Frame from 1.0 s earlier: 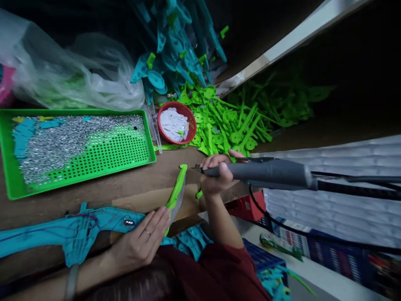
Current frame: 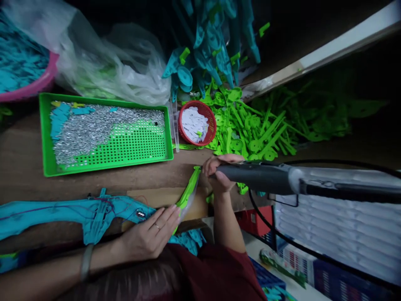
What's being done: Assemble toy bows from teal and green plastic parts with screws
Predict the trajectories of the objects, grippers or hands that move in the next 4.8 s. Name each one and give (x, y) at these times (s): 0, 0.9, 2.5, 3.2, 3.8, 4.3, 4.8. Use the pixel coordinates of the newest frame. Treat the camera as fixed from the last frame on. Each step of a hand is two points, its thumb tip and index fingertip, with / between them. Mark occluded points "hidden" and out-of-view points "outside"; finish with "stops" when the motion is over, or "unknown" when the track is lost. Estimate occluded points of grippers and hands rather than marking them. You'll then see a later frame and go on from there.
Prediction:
grey electric screwdriver: (257, 176) (197, 97) (266, 193) (195, 93) hidden hidden outside
teal bow half with wires: (97, 212) (108, 213) (109, 208) (114, 213) (68, 214) (68, 214) (102, 202)
green bow limb with clear blade: (189, 192) (186, 201) (190, 193) (186, 204) (180, 206) (180, 206) (188, 193)
left hand: (168, 237)/(181, 221) (169, 235)/(180, 218) (169, 235)/(180, 220) (168, 236)/(177, 220) (148, 206)/(138, 180) (150, 236)/(146, 228) (166, 231)/(176, 219)
right hand: (220, 174)/(228, 163) (157, 107)/(168, 98) (200, 186)/(198, 162) (154, 105)/(165, 97) unknown

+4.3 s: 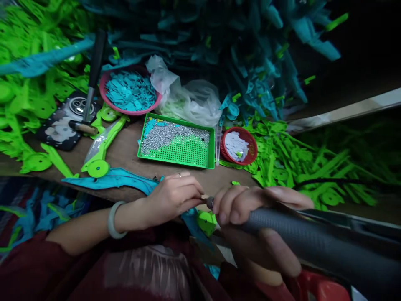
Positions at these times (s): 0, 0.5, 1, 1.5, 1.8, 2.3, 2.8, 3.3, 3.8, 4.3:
grey electric screwdriver: (313, 242) outside outside (346, 295) (336, 281) (266, 136) stops
teal bow half with wires: (143, 183) (152, 188) (153, 189) (154, 191) (155, 191) (160, 194) (160, 194) (156, 203) stops
green bow limb with clear blade: (210, 219) (223, 206) (227, 207) (228, 208) (227, 208) (220, 208) (220, 199) (223, 198) (225, 197) (225, 196)
left hand: (208, 203)/(202, 201) (203, 227)/(212, 221) (203, 228)/(215, 223) (204, 232)/(212, 223) (205, 232)/(213, 225) (149, 186)/(164, 183) (173, 216)/(185, 209) (198, 213)/(200, 215) (197, 212)/(199, 215) (197, 240)/(207, 234)
right hand: (271, 239)/(293, 197) (273, 261)/(294, 248) unknown

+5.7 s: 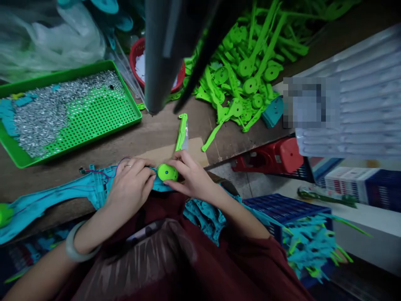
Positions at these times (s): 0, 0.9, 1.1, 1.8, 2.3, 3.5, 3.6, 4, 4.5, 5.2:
teal bow half with wires: (97, 186) (101, 187) (106, 187) (62, 191) (74, 187) (89, 178) (84, 180) (93, 189) (93, 189) (85, 193)
green bow limb with clear blade: (181, 140) (175, 143) (170, 143) (175, 144) (173, 143) (174, 146) (172, 147) (161, 155) (167, 139) (176, 138)
left hand: (154, 174)/(154, 177) (153, 178)/(152, 180) (151, 175)/(152, 178) (127, 172)/(134, 166) (137, 171)/(134, 174) (142, 170)/(142, 172) (140, 170)/(140, 171) (138, 220)/(152, 205) (164, 202)/(167, 186) (64, 242)/(68, 236)
right hand: (165, 182)/(163, 164) (164, 182)/(163, 167) (164, 182)/(156, 168) (156, 179)/(154, 177) (150, 174)/(151, 177) (152, 194)/(148, 179) (151, 192)/(149, 178) (181, 161)/(186, 180) (135, 158)/(157, 170) (66, 187)/(73, 186)

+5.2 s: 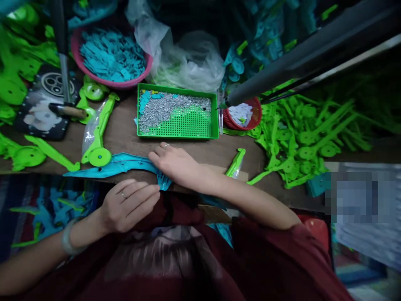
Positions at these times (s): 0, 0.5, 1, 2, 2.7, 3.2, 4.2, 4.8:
teal bow half with wires: (157, 169) (152, 166) (173, 173) (172, 162) (168, 165) (165, 165) (163, 168) (171, 167)
left hand: (151, 198)/(159, 195) (131, 170)/(128, 166) (169, 180)/(176, 180) (172, 176)/(181, 171) (166, 181)/(174, 171) (171, 182)/(175, 174) (167, 182)/(173, 176) (174, 181)/(179, 175)
right hand: (157, 158)/(156, 160) (155, 160)/(154, 162) (184, 165)/(183, 169) (177, 148)/(172, 150) (184, 153)/(181, 159) (181, 160)/(179, 164) (176, 167)/(174, 169) (189, 170)/(187, 169)

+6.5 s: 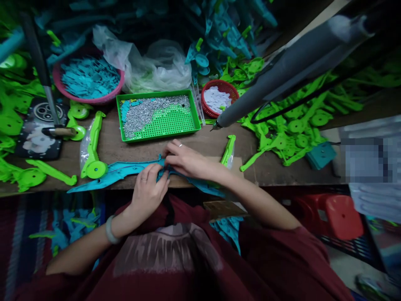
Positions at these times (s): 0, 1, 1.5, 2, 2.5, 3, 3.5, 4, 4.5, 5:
teal bow half with wires: (162, 169) hidden hidden hidden (172, 167) (182, 172) (167, 177) (158, 170) (145, 175) (135, 188)
teal bow cover shell: hidden hidden hidden hidden (167, 168) (174, 161) (173, 165) (171, 165) (152, 168) (137, 179)

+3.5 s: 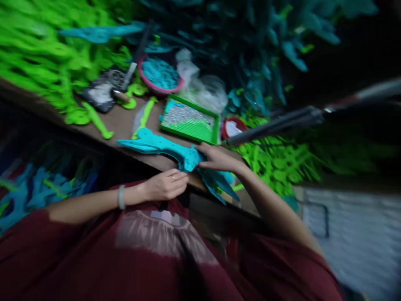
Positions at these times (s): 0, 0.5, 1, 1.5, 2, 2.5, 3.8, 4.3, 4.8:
grey electric screwdriver: (279, 125) (279, 125) (279, 125) (279, 125) (279, 125) (279, 125) (236, 87) (235, 88) (250, 166)
teal bow half with wires: (182, 166) (176, 157) (171, 154) (159, 160) (161, 162) hidden hidden hidden hidden
teal bow cover shell: (190, 158) (188, 157) (179, 150) (163, 154) (166, 155) (175, 157) (185, 161) (186, 162) (184, 166)
left hand: (182, 188)/(185, 186) (179, 180)/(189, 179) (121, 150)/(113, 140) (135, 155)/(137, 159) (137, 155)/(135, 162) (149, 163)/(149, 175) (187, 175)/(191, 169) (184, 175)/(195, 167) (179, 185)/(191, 179)
right hand: (197, 163)/(189, 148) (195, 166)/(192, 151) (171, 156)/(176, 135) (163, 165)/(164, 150) (163, 164)/(164, 149) (166, 162)/(164, 147) (212, 98)/(219, 93) (215, 95)/(219, 93) (193, 157)/(191, 147)

